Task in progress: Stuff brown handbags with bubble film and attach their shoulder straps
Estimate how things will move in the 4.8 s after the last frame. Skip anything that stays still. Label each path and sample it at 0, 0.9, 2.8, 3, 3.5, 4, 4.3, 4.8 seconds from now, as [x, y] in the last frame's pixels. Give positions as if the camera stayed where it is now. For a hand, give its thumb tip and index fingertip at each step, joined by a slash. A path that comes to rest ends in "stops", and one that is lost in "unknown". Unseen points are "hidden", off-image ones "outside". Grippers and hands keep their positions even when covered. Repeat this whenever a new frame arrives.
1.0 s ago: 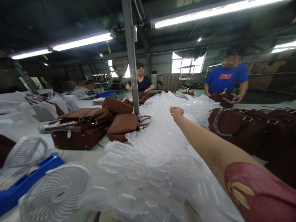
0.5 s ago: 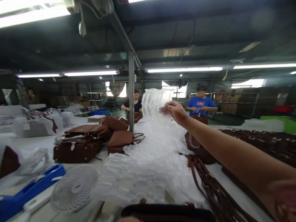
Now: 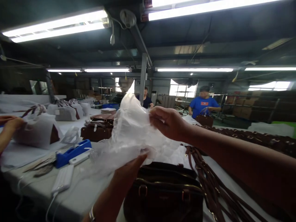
clear bubble film sheet: [129, 134] [143, 141] hidden [207, 164] [215, 165] stops
clear bubble film sheet: hidden hidden [156, 147] [159, 143] [164, 111] [158, 125] [153, 139] [143, 150]
left hand: [140, 154]/[137, 151] [146, 148]/[149, 146] [150, 144]/[151, 137] [150, 132]/[150, 133] [138, 109]/[138, 110] [121, 121]/[124, 122] [129, 137]/[135, 127] [139, 156]/[147, 139]
right hand: [150, 120]/[150, 121] [165, 148]/[163, 144] unknown

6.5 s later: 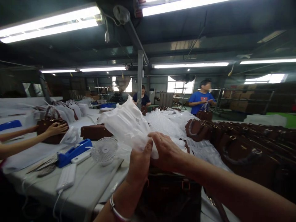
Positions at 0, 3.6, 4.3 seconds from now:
brown leather handbag: [172, 194] [188, 192] [189, 192]
left hand: [151, 138]/[149, 136] [160, 192]/[162, 187] [167, 190]/[171, 184]

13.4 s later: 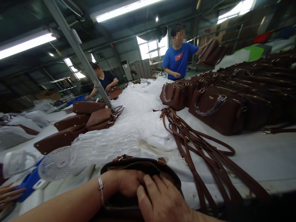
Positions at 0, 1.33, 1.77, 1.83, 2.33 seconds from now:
brown leather handbag: [139, 185] hidden [131, 203] [133, 207] [124, 208]

